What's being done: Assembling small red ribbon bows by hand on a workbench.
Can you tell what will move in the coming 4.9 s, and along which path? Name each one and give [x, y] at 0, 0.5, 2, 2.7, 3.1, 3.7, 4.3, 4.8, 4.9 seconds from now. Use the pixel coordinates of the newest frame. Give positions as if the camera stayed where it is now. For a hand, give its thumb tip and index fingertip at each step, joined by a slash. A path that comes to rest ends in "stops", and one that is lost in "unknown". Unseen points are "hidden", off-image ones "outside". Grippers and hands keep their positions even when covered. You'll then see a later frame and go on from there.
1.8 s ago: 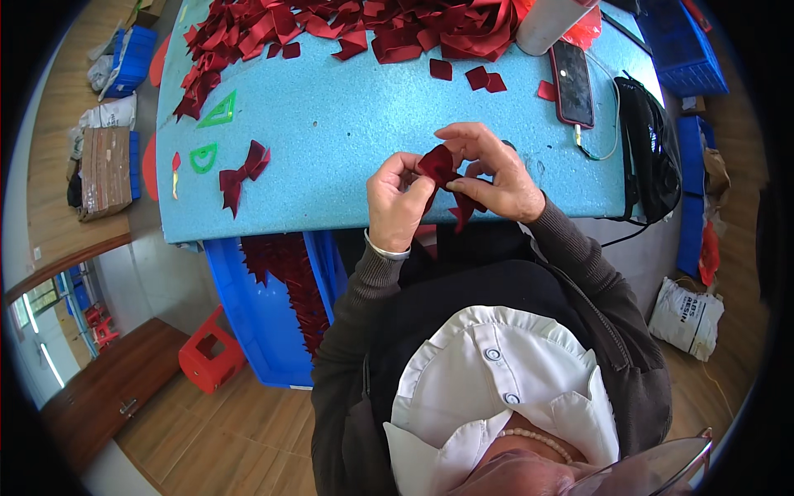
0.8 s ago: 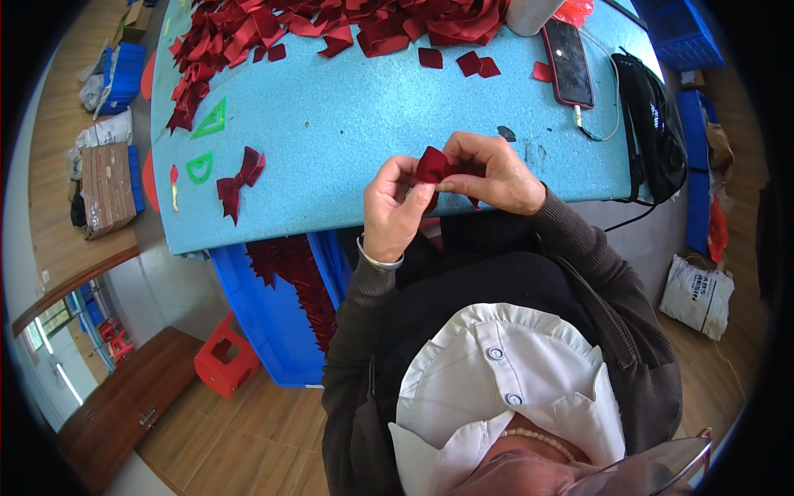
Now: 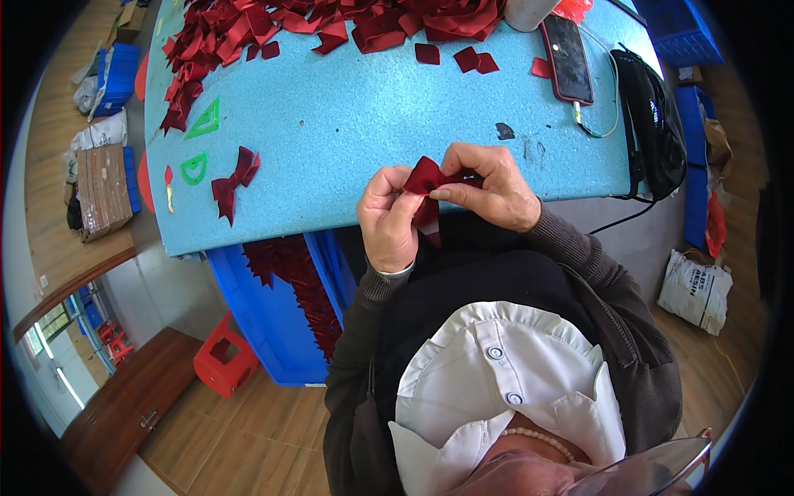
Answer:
dark red ribbon bow: [439, 184] [435, 180] [439, 172] [408, 197] [418, 208] [445, 223] [462, 225] [474, 214] [476, 213]
left hand: [416, 187]/[418, 180] [407, 188]/[409, 178] [433, 178]/[438, 172] [410, 206]/[410, 193] [420, 223]/[416, 207] [450, 232]/[442, 215] [464, 229]/[461, 216] [437, 236]/[433, 202] [439, 245]/[435, 206]
right hand: [437, 194]/[450, 180] [458, 166]/[447, 172] [472, 151]/[462, 161] [445, 225]/[446, 213] [460, 218]/[460, 202] [485, 215]/[476, 182] [503, 202]/[486, 171] [501, 184]/[483, 168] [501, 185]/[483, 173]

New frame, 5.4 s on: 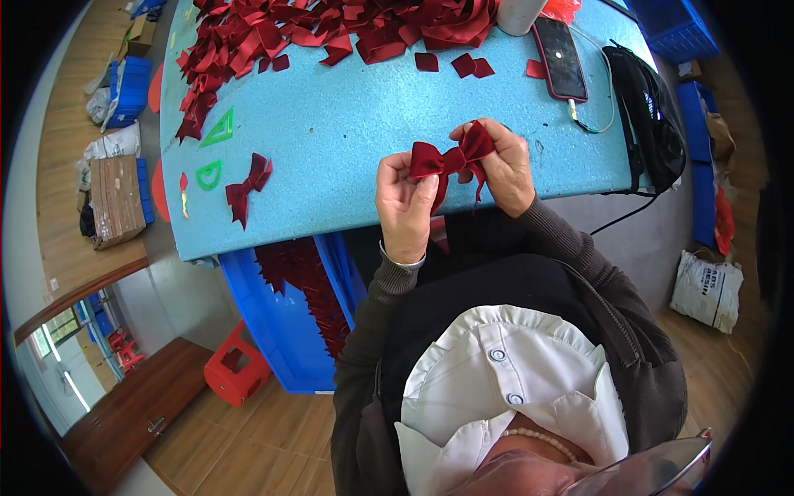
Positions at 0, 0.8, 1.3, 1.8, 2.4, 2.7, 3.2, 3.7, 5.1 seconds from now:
dark red ribbon bow: [453, 160] [449, 160] [447, 159] [451, 152] [451, 152] [457, 147] [444, 145] [440, 137] [435, 138]
left hand: [432, 174]/[418, 156] [427, 164]/[423, 158] [429, 158]/[427, 155] [431, 147]/[435, 149] [433, 143]/[435, 147] [438, 138]/[442, 145] [421, 128]/[428, 134] [417, 121]/[422, 128] [410, 123]/[416, 128]
right hand: [471, 140]/[458, 136] [464, 134]/[451, 154] [462, 141]/[453, 149] [468, 128]/[458, 142] [462, 127]/[460, 149] [468, 127]/[465, 142] [455, 128]/[455, 148] [452, 118]/[448, 139] [442, 118]/[446, 129]

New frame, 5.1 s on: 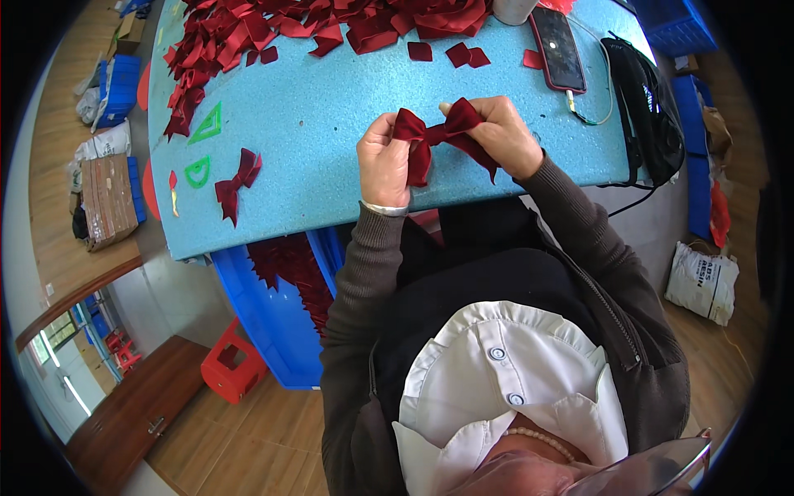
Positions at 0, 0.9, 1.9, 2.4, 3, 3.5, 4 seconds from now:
dark red ribbon bow: [435, 134] [439, 135] [456, 153] [454, 147] [421, 169] [444, 143] [449, 115]
left hand: [408, 117]/[414, 123] [407, 109]/[418, 132] [432, 148]/[436, 156] [428, 137]/[426, 150] [394, 157]/[390, 165] [416, 137]/[409, 142] [417, 117]/[421, 122]
right hand: [444, 112]/[447, 124] [460, 109]/[449, 133] [471, 134]/[468, 131] [469, 128]/[464, 131] [441, 156]/[445, 151] [460, 129]/[463, 127] [477, 101]/[472, 98]

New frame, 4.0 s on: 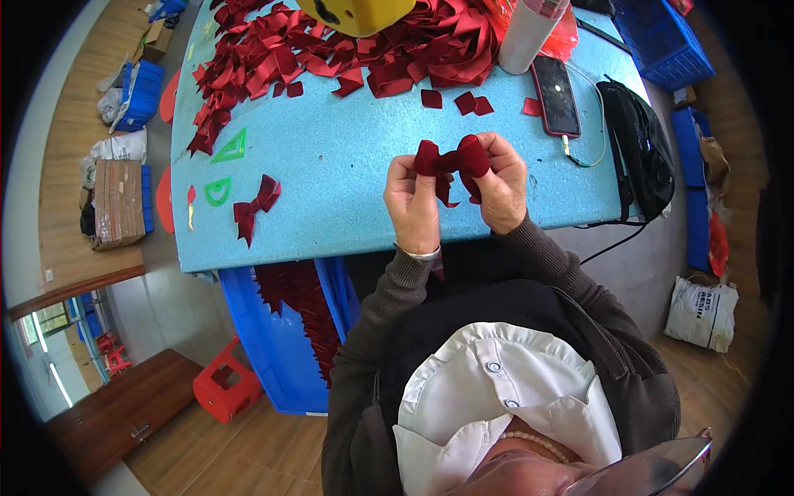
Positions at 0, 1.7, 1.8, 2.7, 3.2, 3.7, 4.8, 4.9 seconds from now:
dark red ribbon bow: [450, 161] [431, 175] [431, 175] [415, 181] [412, 183] [408, 179] [429, 168] [437, 168]
left hand: [431, 162]/[433, 165] [409, 164]/[408, 166] [409, 163]/[407, 164] [390, 163]/[405, 168] [390, 168]/[406, 177] [384, 164]/[404, 174] [433, 177]/[432, 171] [440, 177]/[441, 171]
right hand: [467, 153]/[465, 150] [449, 162]/[450, 173] [448, 162]/[449, 173] [448, 172]/[442, 153] [445, 170]/[432, 154] [443, 169]/[432, 151] [456, 163]/[461, 163] [462, 162]/[469, 162]

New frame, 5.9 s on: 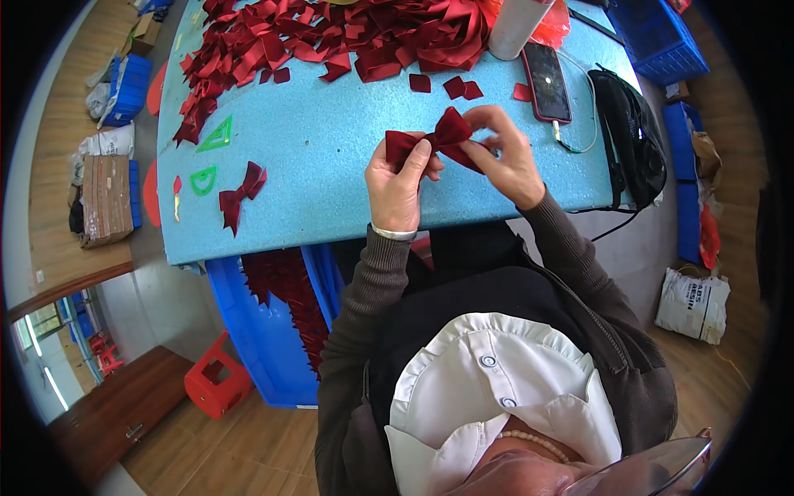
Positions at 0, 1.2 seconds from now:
dark red ribbon bow: [432, 141] [468, 148]
left hand: [428, 145]/[428, 137] [465, 149]/[462, 143]
right hand: [475, 135]/[473, 124] [517, 140]/[516, 125]

